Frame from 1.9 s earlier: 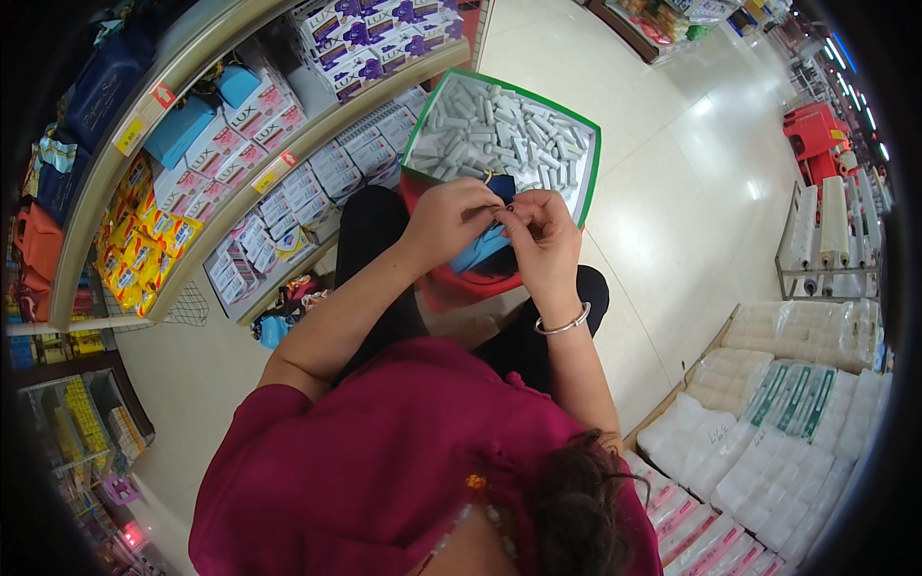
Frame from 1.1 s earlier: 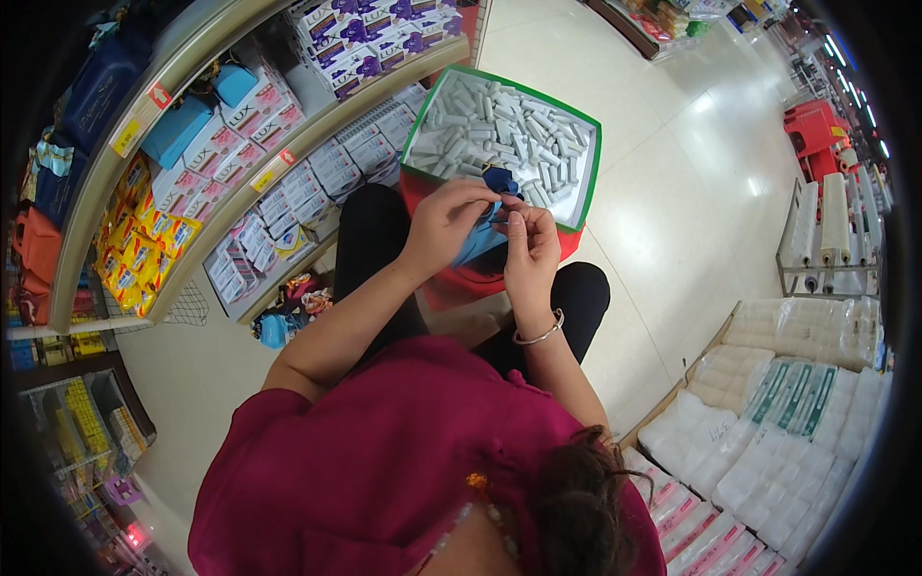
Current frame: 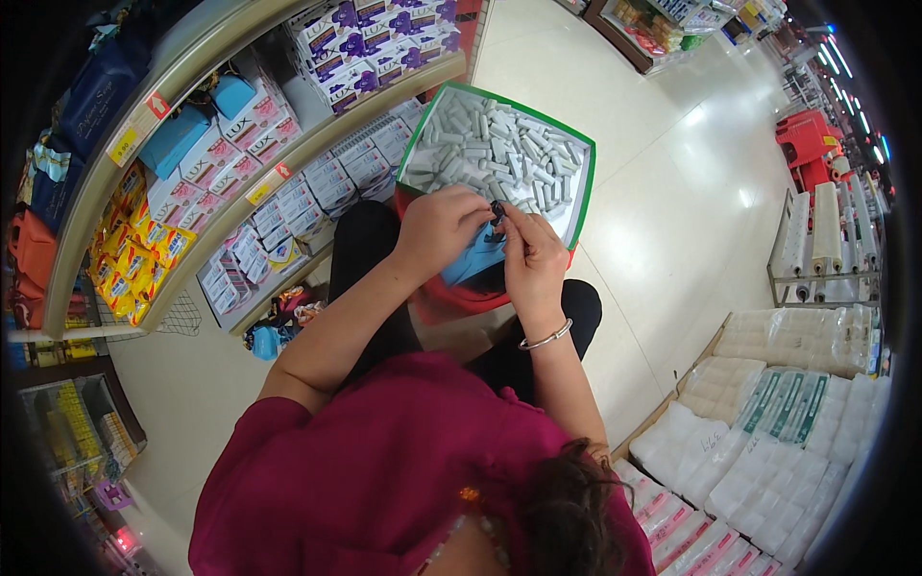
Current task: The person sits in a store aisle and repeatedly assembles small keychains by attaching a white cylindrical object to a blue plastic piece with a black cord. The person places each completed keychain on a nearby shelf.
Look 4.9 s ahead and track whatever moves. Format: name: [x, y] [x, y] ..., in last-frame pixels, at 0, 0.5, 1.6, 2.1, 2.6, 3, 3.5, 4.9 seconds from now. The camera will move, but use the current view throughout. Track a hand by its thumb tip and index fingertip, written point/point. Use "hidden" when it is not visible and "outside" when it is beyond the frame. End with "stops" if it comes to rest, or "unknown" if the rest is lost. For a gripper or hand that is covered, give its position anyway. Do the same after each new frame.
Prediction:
small blue gift bag with ribbon: [475, 256] [472, 259] [476, 259] [477, 260] [477, 262] [479, 263] [479, 264] [278, 354]
left hand: [488, 218]/[483, 210] [482, 222]/[481, 216] [486, 225]/[486, 217] [488, 226]/[489, 219] [490, 226]/[490, 220] [490, 227]/[489, 222] [490, 228]/[474, 208] [253, 314]/[237, 309]
right hand: [510, 223]/[504, 204] [502, 227]/[496, 221] [506, 226]/[511, 203] [507, 222]/[511, 200] [504, 222]/[510, 204] [508, 222]/[511, 203] [512, 238]/[508, 213] [477, 262]/[468, 260]

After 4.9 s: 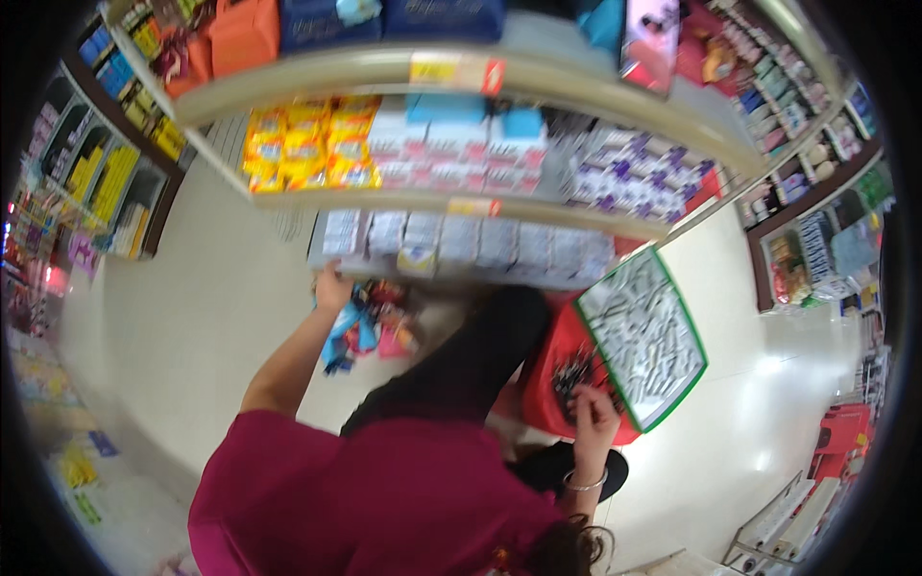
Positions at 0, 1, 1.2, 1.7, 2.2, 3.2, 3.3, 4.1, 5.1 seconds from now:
small blue gift bag with ribbon: [341, 323] hidden hidden hidden hidden [343, 356] stops
small blue gift bag with ribbon: hidden hidden hidden outside [612, 312] [575, 344] [570, 344] [603, 396] [610, 400]
single black cord: hidden hidden hidden hidden hidden hidden hidden [611, 441] [585, 436]
left hand: [353, 277]/[342, 260] outside outside outside [584, 313]/[585, 272] [588, 324]/[585, 323] [582, 323]/[580, 324] [606, 383]/[612, 377] [592, 408]/[601, 394]
right hand: [582, 397]/[577, 391] [597, 412]/[596, 403] [594, 415]/[593, 405] [586, 415]/[580, 407] [595, 417]/[607, 389] [564, 419]/[569, 416] [558, 420]/[563, 416] [607, 458]/[609, 459] [594, 413]/[592, 416]

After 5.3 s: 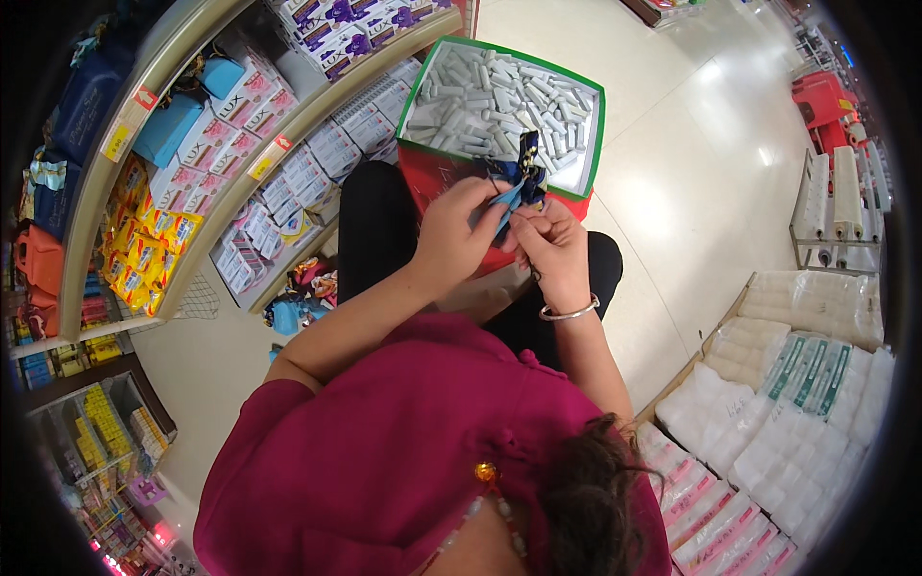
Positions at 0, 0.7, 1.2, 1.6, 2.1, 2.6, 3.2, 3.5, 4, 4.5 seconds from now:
small blue gift bag with ribbon: [507, 199] [499, 214] [502, 215] [499, 212] [479, 220] [481, 215] [482, 211] stops
single black cord: [526, 252] [501, 177] [496, 173] [500, 166] [488, 178] stops
left hand: [498, 207]/[502, 188] [488, 199]/[493, 180] [488, 193]/[491, 180] [487, 189]/[485, 178] [483, 180]/[485, 181] [474, 180]/[484, 167] stops
right hand: [515, 218]/[515, 221] [525, 188]/[518, 179] [513, 173]/[513, 170] [519, 163]/[513, 157] [500, 201]/[498, 191] [497, 202]/[493, 194] [496, 180]/[508, 169] [490, 183]/[502, 179] [518, 149]/[520, 146] [519, 145]/[523, 138]

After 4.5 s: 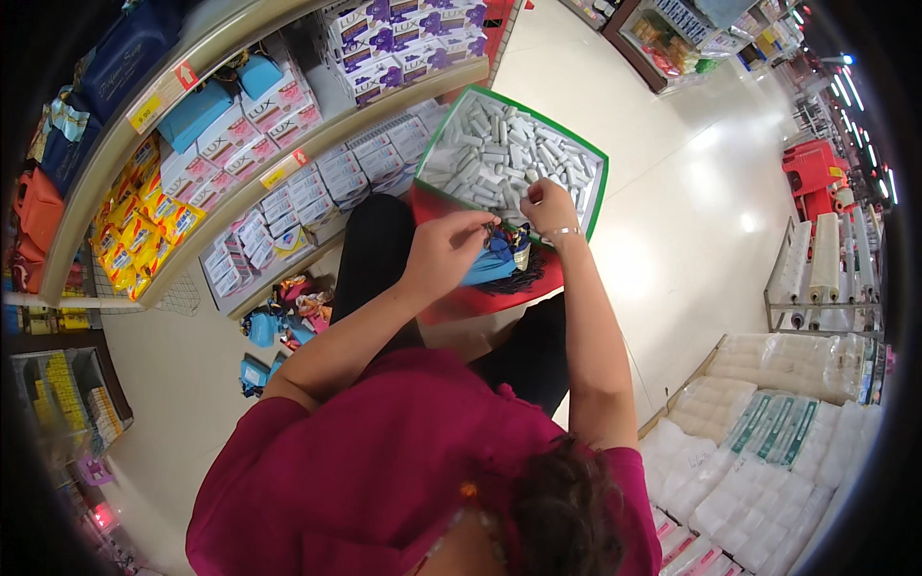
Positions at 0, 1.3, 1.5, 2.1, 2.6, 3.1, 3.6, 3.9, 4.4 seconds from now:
small blue gift bag with ribbon: [494, 259] [487, 262] [485, 262] [429, 266] [274, 324] [281, 375] stops
bundle of black cords: [517, 278] [517, 278] [517, 278] [517, 278] [517, 278] [517, 278] [517, 278] [486, 262] [488, 260]
white security tag: hidden [497, 211] [495, 216] [430, 188] [257, 302] hidden hidden hidden hidden
single black cord: [497, 225] [490, 224] [489, 226] [425, 205] hidden hidden hidden hidden hidden
left hand: [481, 235]/[491, 222] [483, 232]/[480, 221] [482, 230]/[474, 216] [412, 220]/[413, 188] [257, 314]/[255, 305] [254, 340]/[245, 337] [305, 261]/[304, 250] [427, 265]/[441, 240] [473, 255]/[481, 229]
right hand: [523, 201]/[528, 195] [510, 235]/[503, 217] [507, 238]/[501, 224] [573, 235]/[571, 207] [487, 242]/[475, 234] [494, 253]/[483, 247] [526, 274]/[529, 264] [475, 290]/[495, 250] [479, 271]/[497, 236]

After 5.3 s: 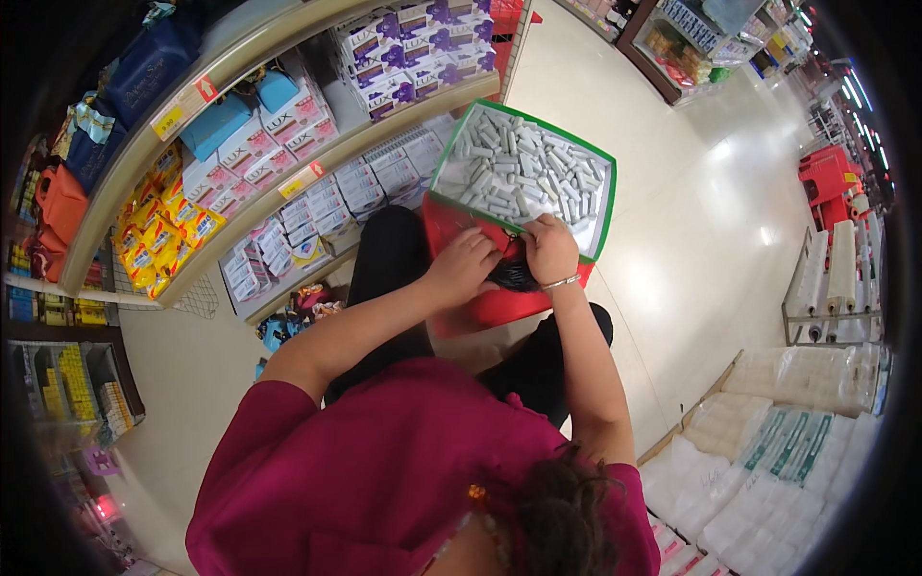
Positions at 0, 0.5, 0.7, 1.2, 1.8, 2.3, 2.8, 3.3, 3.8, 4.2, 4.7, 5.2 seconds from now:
green-rimmed tray of white tags: [524, 177] [526, 177] [526, 176] [525, 178] [524, 181] [518, 198] [523, 195] stops
bundle of black cords: [510, 268] [518, 261] [515, 263] [521, 278] [511, 300] [467, 121] [464, 130] [466, 132] [469, 134] [466, 132] stops
left hand: [492, 288]/[500, 255] [481, 276]/[483, 272] [480, 275]/[485, 267] [493, 278]/[494, 273] [463, 295]/[474, 285] [443, 156]/[442, 132] [445, 165]/[441, 143] [448, 166]/[446, 151] [447, 163]/[446, 150] [447, 164]/[447, 150] [446, 164]/[445, 151] [448, 157]/[448, 143]
right hand: [526, 234]/[526, 228] [531, 227]/[530, 223] [531, 226]/[530, 221] [525, 236]/[525, 230] [521, 247]/[521, 240] [570, 200]/[593, 192] [535, 188]/[550, 185] [520, 200]/[542, 186] [498, 210]/[508, 191] [532, 199]/[531, 194] [525, 195]/[529, 192] [575, 200]/[574, 189]

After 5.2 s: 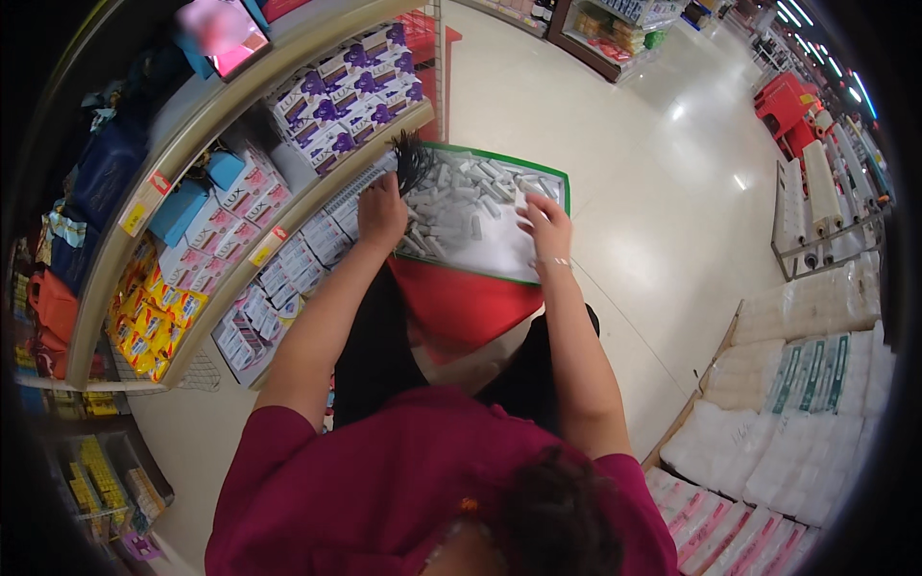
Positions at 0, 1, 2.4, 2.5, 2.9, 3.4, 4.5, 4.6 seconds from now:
small blue gift bag with ribbon: hidden hidden hidden hidden [150, 92] [430, 286] [474, 301] [474, 301]
bundle of black cords: [409, 161] [525, 218] stops
left hand: [397, 194]/[394, 181] [469, 226]/[481, 201] [157, 55]/[157, 54] [154, 52]/[153, 52] [131, 34]/[128, 37] [400, 268]/[404, 257] [456, 303]/[447, 293] [457, 303]/[449, 292]
right hand: [528, 205]/[525, 195] [563, 293]/[557, 289] [517, 283]/[512, 286] [518, 281]/[512, 285] [526, 270]/[521, 269] [466, 227]/[468, 223] [483, 337]/[483, 340] [484, 338]/[484, 339]

